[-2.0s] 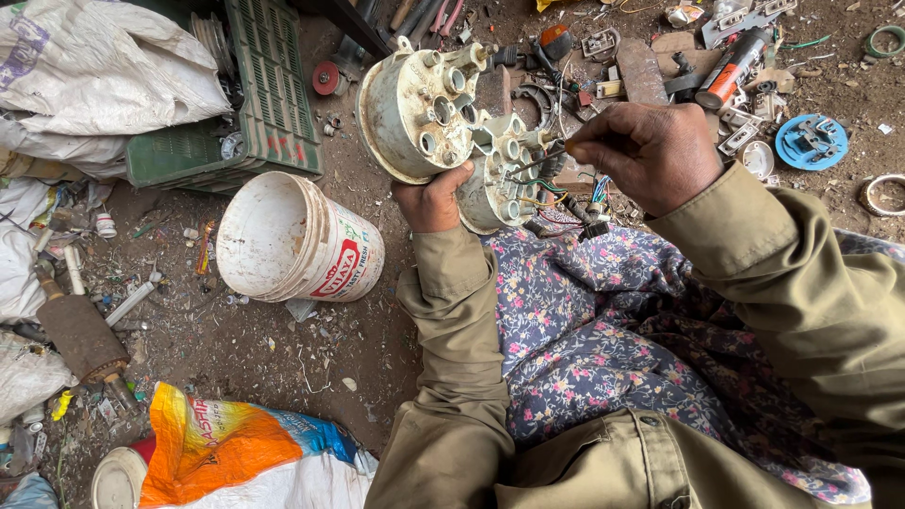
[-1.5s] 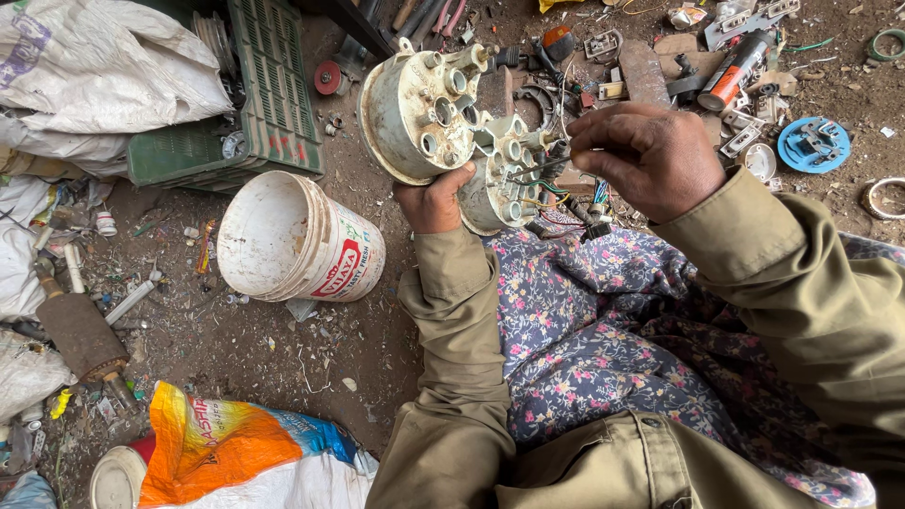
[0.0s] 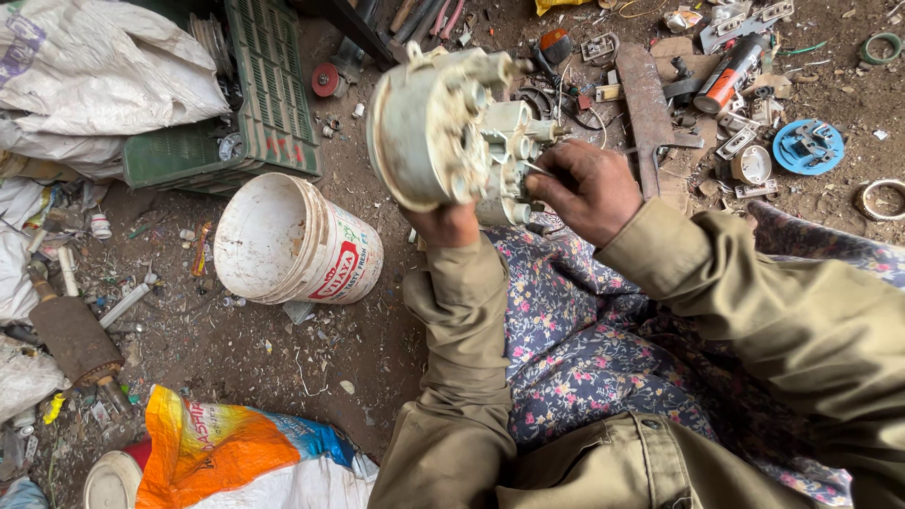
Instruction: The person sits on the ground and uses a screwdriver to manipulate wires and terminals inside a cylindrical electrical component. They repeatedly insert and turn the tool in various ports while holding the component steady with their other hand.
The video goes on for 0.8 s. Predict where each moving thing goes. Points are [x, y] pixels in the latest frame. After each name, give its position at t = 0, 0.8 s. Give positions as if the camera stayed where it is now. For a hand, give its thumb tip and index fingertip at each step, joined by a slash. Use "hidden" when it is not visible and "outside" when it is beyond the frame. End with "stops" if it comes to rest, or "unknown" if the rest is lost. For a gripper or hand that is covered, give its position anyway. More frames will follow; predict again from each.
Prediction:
cream plastic gauge housing with wires: [461, 140] [463, 165]
thin metal screwdriver: [539, 170] [545, 191]
left hand: [469, 180]/[436, 146] [494, 212]/[470, 178]

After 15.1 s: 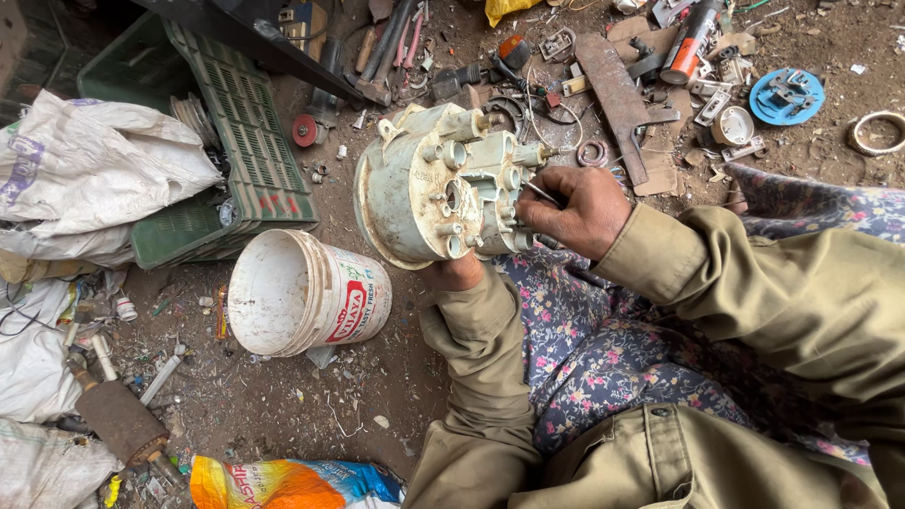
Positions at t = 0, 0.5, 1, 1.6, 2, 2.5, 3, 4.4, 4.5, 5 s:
cream plastic gauge housing with wires: hidden hidden [421, 178] [425, 191] [439, 185] [447, 174] [442, 172] [461, 166] stops
thin metal screwdriver: [542, 192] [542, 181] [583, 136] [569, 233] [551, 221] [528, 205] [533, 186] [544, 192] [542, 194] [525, 199]
right hand: [522, 212]/[528, 204] [525, 209]/[528, 205] [572, 160]/[574, 173] [568, 254]/[559, 237] [624, 199]/[611, 179] [542, 222]/[528, 197] [554, 196]/[540, 180] [549, 199]/[551, 191] [547, 201]/[549, 193] [558, 202]/[569, 197]

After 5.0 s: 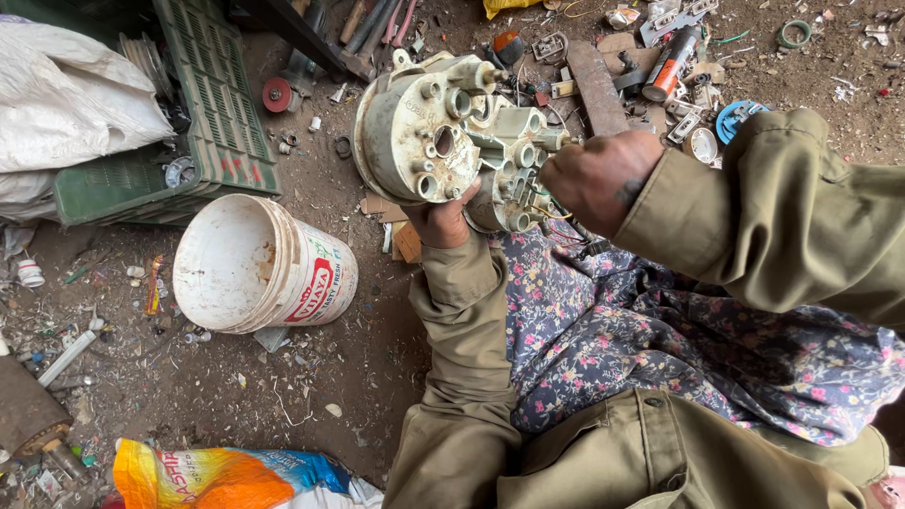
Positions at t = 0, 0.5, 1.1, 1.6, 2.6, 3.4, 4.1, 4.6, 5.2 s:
left hand: [476, 182]/[431, 138] [458, 178]/[434, 150] [466, 182]/[439, 152] [462, 176]/[440, 148] [459, 177]/[443, 155] [458, 176]/[442, 154] [470, 176]/[457, 153] [460, 176]/[448, 155] [464, 183]/[439, 152]
right hand: [572, 185]/[583, 182] [562, 166]/[539, 153] [578, 189]/[566, 168] [568, 186]/[549, 168] [552, 158]/[564, 145] [536, 169]/[561, 165] [534, 184]/[553, 177] [552, 169]/[564, 165] [559, 180]/[556, 176]

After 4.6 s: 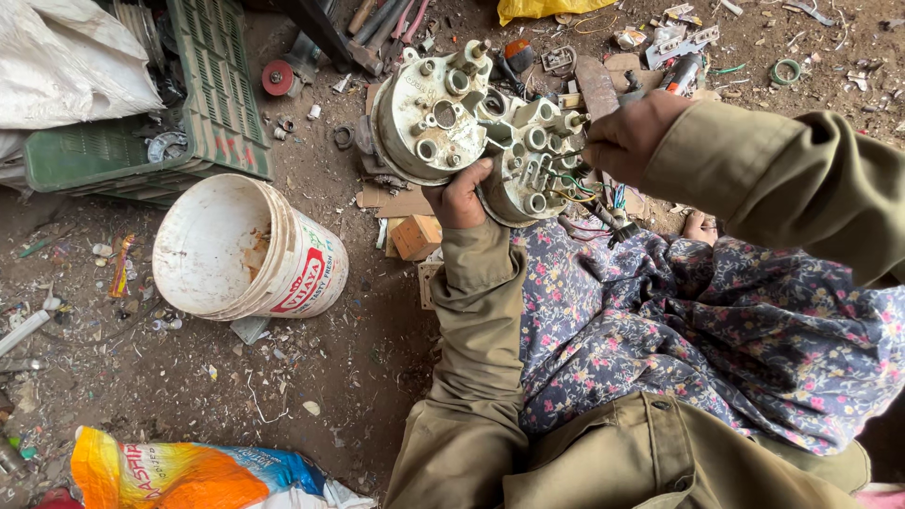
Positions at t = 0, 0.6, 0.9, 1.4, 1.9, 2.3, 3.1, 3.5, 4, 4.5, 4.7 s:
thin metal screwdriver: [575, 153] [563, 167] [572, 157] [551, 164] [576, 137] [598, 125] [608, 115] [609, 111] [618, 109] stops
left hand: [479, 163]/[467, 141] [483, 170]/[458, 138] [484, 169]/[469, 145] [489, 164]/[473, 139] [481, 161]/[468, 135] [482, 154]/[461, 127] [479, 157]/[451, 125] [484, 158]/[457, 126] stops
right hand: [586, 155]/[594, 154] [593, 167]/[591, 162] [601, 175]/[596, 147] [592, 180]/[584, 175] [612, 144]/[587, 111] [605, 129]/[596, 102] [620, 109]/[635, 99] [618, 106]/[640, 92] [626, 114]/[631, 99] [629, 114]/[615, 76] [639, 102]/[618, 86]

